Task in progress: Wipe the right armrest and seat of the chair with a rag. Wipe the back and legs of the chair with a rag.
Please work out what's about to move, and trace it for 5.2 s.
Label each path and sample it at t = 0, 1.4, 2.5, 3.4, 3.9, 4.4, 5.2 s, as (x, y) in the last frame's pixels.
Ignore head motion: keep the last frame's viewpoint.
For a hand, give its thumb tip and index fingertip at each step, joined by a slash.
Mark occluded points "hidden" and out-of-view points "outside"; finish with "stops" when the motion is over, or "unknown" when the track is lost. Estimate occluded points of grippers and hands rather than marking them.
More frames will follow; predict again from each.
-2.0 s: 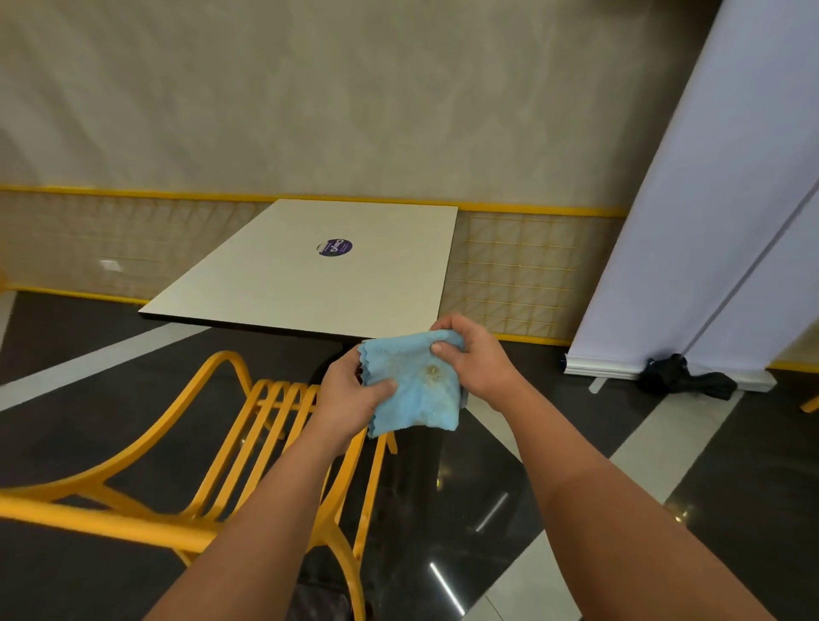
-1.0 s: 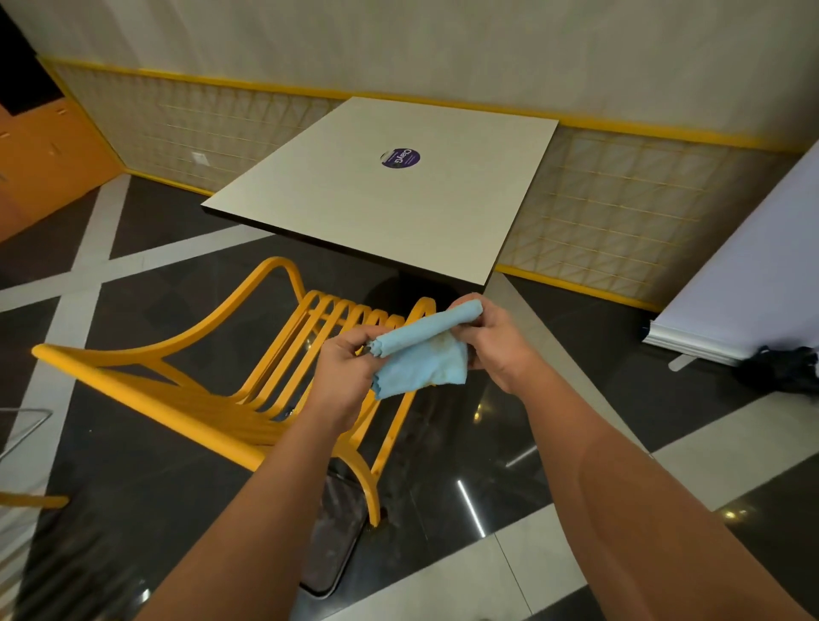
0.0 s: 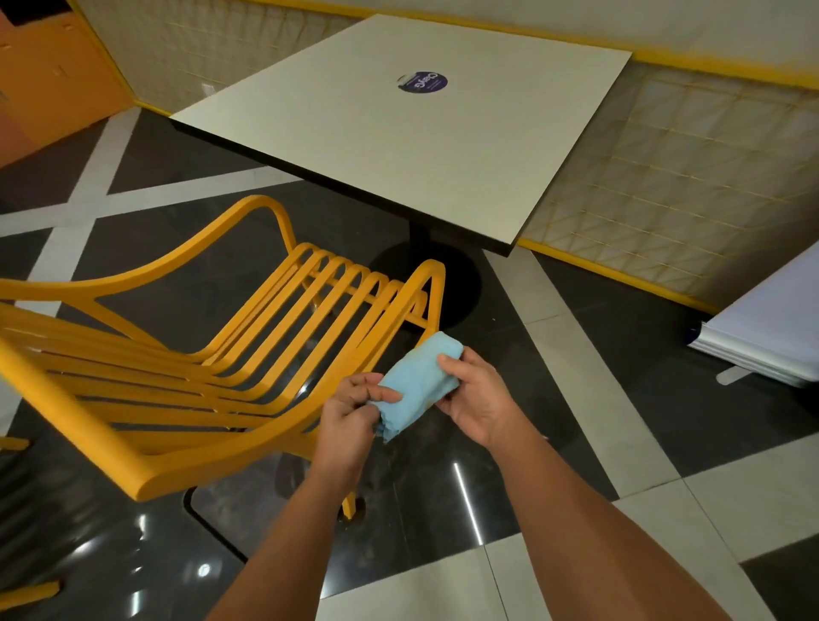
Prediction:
light blue rag: (415, 383) (418, 388) (410, 355) (414, 349) (415, 346) stops
left hand: (374, 415)/(396, 402) (393, 429)/(395, 411) (392, 440)/(381, 422) (392, 424)/(386, 407) (405, 412)/(400, 401) stops
right hand: (438, 359)/(432, 346) (422, 379)/(425, 371) (420, 372)/(411, 353) (425, 362)/(417, 343) (424, 361)/(417, 340) stops

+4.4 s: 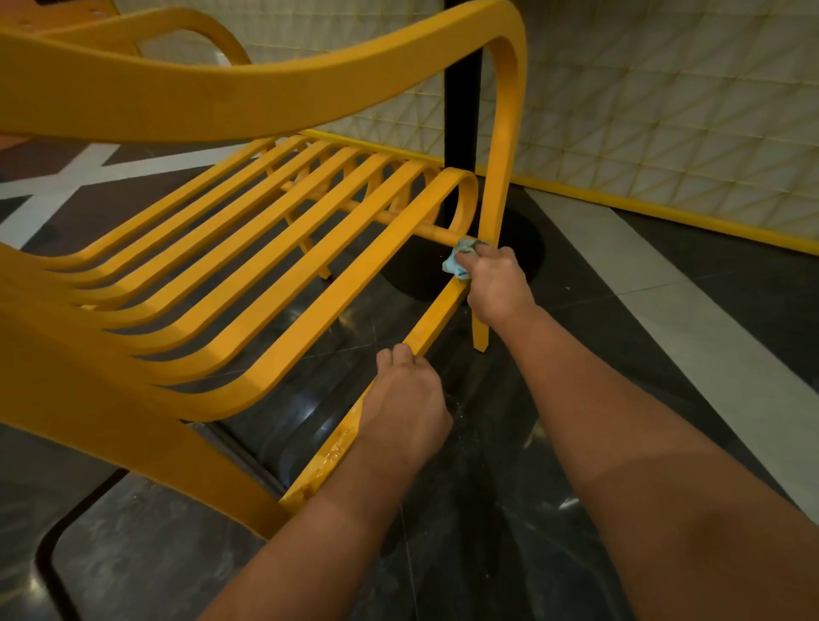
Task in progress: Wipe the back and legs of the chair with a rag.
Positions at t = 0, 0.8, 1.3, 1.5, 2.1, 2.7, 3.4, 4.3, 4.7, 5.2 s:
light blue rag: (459, 260) (457, 264) (458, 268) (451, 278) (444, 288) (446, 292) (442, 302) (431, 311) (426, 316) (418, 328)
left hand: (436, 380)/(425, 366) (429, 379)/(422, 367) (455, 401)/(420, 345) (454, 399)/(416, 343) (456, 392)/(412, 344) (458, 394)/(415, 349) (456, 397)/(414, 349) (455, 394)/(415, 350) (455, 397)/(411, 352) (439, 406)/(397, 379)
right hand: (475, 284)/(461, 250) (473, 286)/(460, 252) (479, 294)/(464, 257) (473, 306)/(457, 270) (462, 317)/(447, 283) (471, 319)/(456, 285) (466, 330)/(446, 300) (448, 327)/(429, 300) (449, 340)/(429, 316) (443, 353)/(419, 329)

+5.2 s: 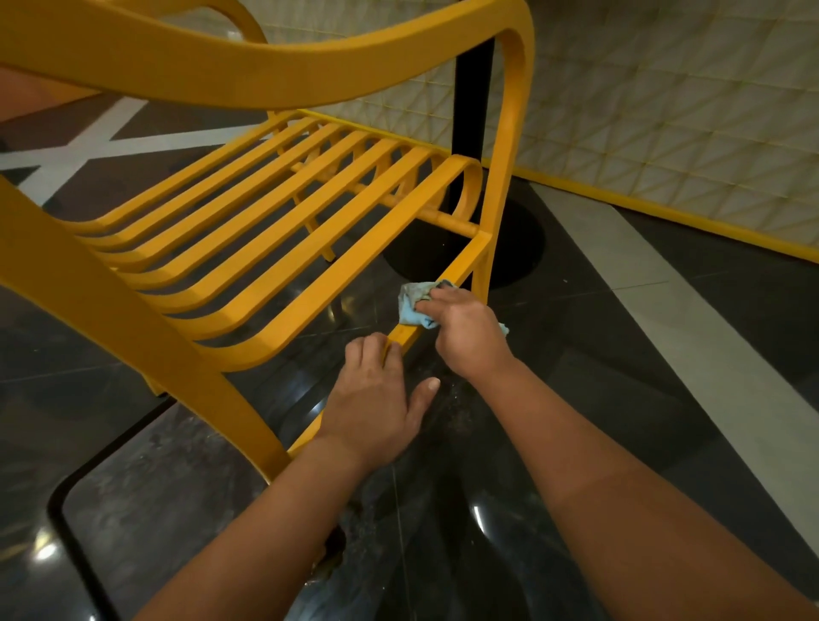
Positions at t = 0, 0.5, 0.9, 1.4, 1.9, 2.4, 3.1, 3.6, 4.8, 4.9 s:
light blue rag: (418, 305) (418, 311) (413, 316) (403, 318) (391, 335) (395, 339) (426, 329) (427, 301) (431, 330) (432, 330)
left hand: (435, 373)/(397, 350) (433, 392)/(395, 368) (431, 394)/(392, 355) (427, 394)/(390, 355) (424, 394)/(390, 352) (422, 387)/(392, 345) (421, 328)/(399, 299) (462, 332)/(426, 285) (390, 325)/(386, 289) (389, 322)/(386, 296)
right hand: (441, 329)/(420, 305) (443, 336)/(424, 310) (435, 338)/(415, 314) (415, 330)/(398, 310) (406, 349)/(384, 325) (421, 349)/(392, 327) (431, 319)/(428, 268) (433, 285)/(441, 250) (439, 324)/(443, 306) (438, 323)/(445, 310)

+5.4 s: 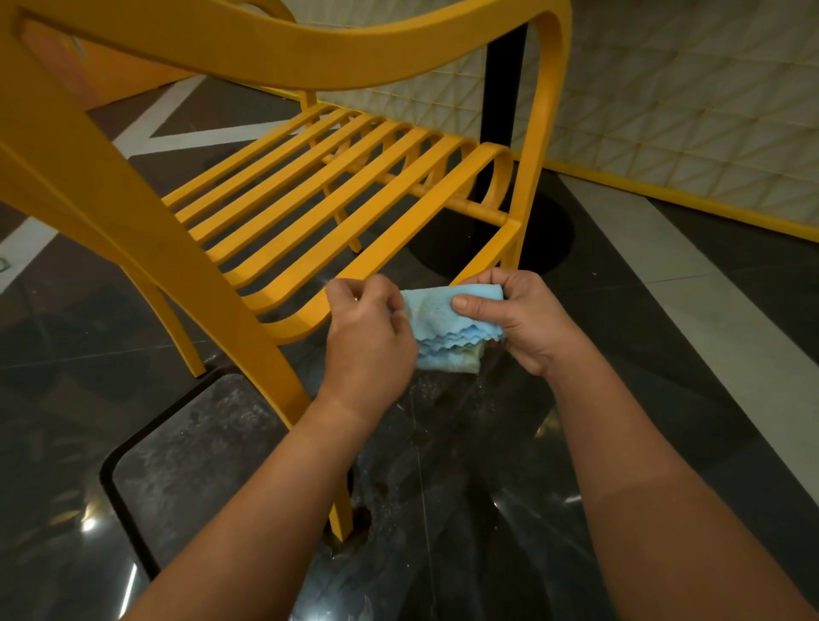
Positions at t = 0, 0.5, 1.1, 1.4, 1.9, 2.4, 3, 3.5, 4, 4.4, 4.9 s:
light blue rag: (448, 325) (419, 336) (396, 325) (401, 335) (407, 333) (401, 340) (393, 345) (378, 356) (365, 372) (359, 373) (358, 375)
left hand: (398, 305)/(396, 299) (423, 298)/(398, 301) (413, 346)/(385, 302) (426, 363)/(394, 316) (429, 357)/(401, 316) (415, 368)/(399, 327) (408, 376)/(398, 328) (402, 390)/(389, 341) (375, 416)/(365, 368) (365, 410)/(364, 369) (365, 413)/(366, 372)
right hand: (452, 306)/(457, 298) (439, 354)/(423, 327) (461, 316)/(459, 256) (451, 330)/(445, 265) (433, 319)/(441, 275) (428, 308)/(445, 272) stops

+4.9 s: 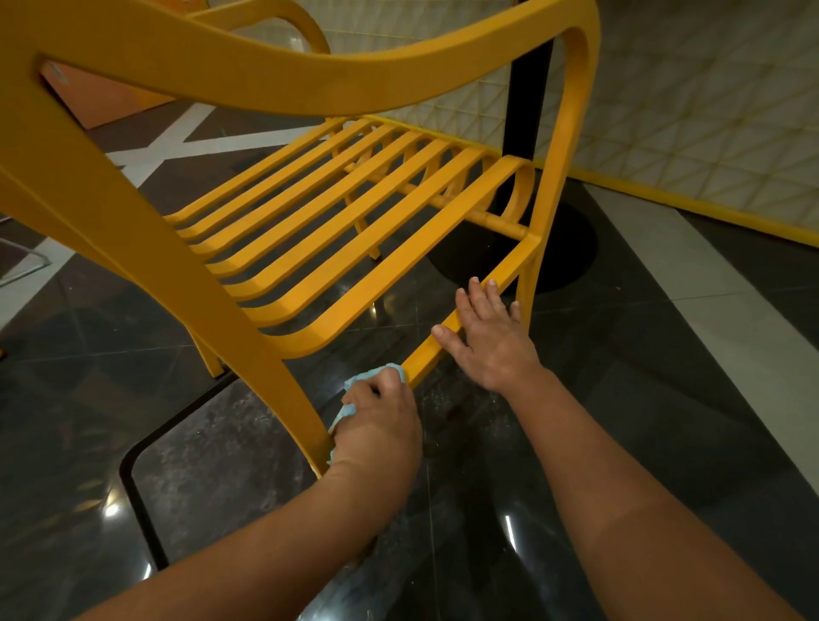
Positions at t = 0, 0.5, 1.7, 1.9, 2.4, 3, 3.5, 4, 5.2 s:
light blue rag: (367, 388) (368, 388) (395, 412) (401, 433) (355, 492) (262, 562) (200, 546) (189, 551) (298, 502)
left hand: (373, 428)/(375, 386) (374, 436)/(376, 393) (387, 459)/(398, 405) (387, 480)/(399, 427) (370, 563)/(369, 476) (257, 542)/(266, 501) (194, 520)/(208, 492) (199, 519)/(183, 503) (319, 501)/(299, 489)
right hand: (436, 325)/(460, 286) (430, 322)/(462, 281) (427, 347)/(445, 310) (422, 355)/(430, 347) (364, 486)/(368, 448) (282, 517)/(289, 478) (209, 508)/(221, 482) (237, 491)/(236, 482) (320, 439)/(321, 411)

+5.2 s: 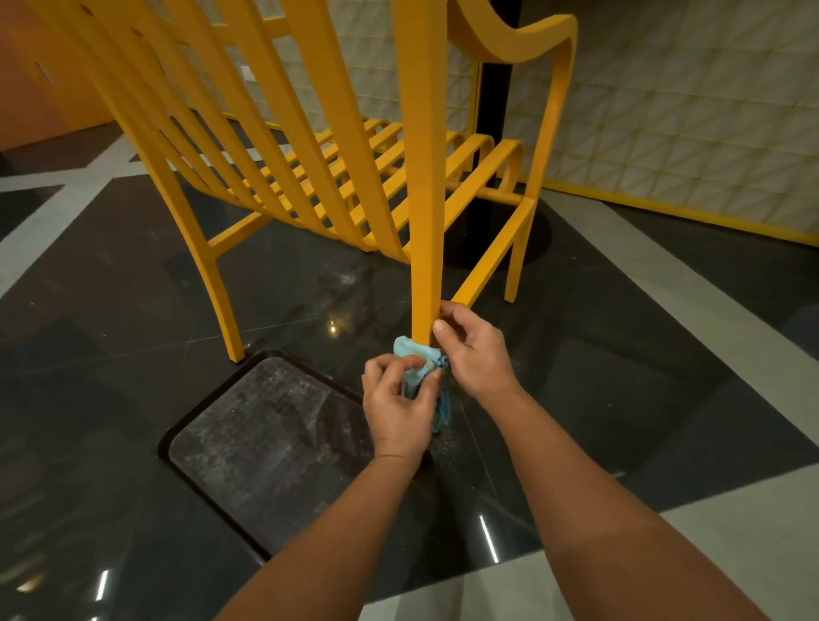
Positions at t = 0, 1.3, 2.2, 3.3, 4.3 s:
light blue rag: (424, 374) (421, 390) (421, 397) (419, 423) (413, 442)
left hand: (438, 373)/(427, 360) (426, 379)/(413, 366) (425, 384)/(410, 375) (413, 405)/(404, 403) (415, 438)/(403, 432)

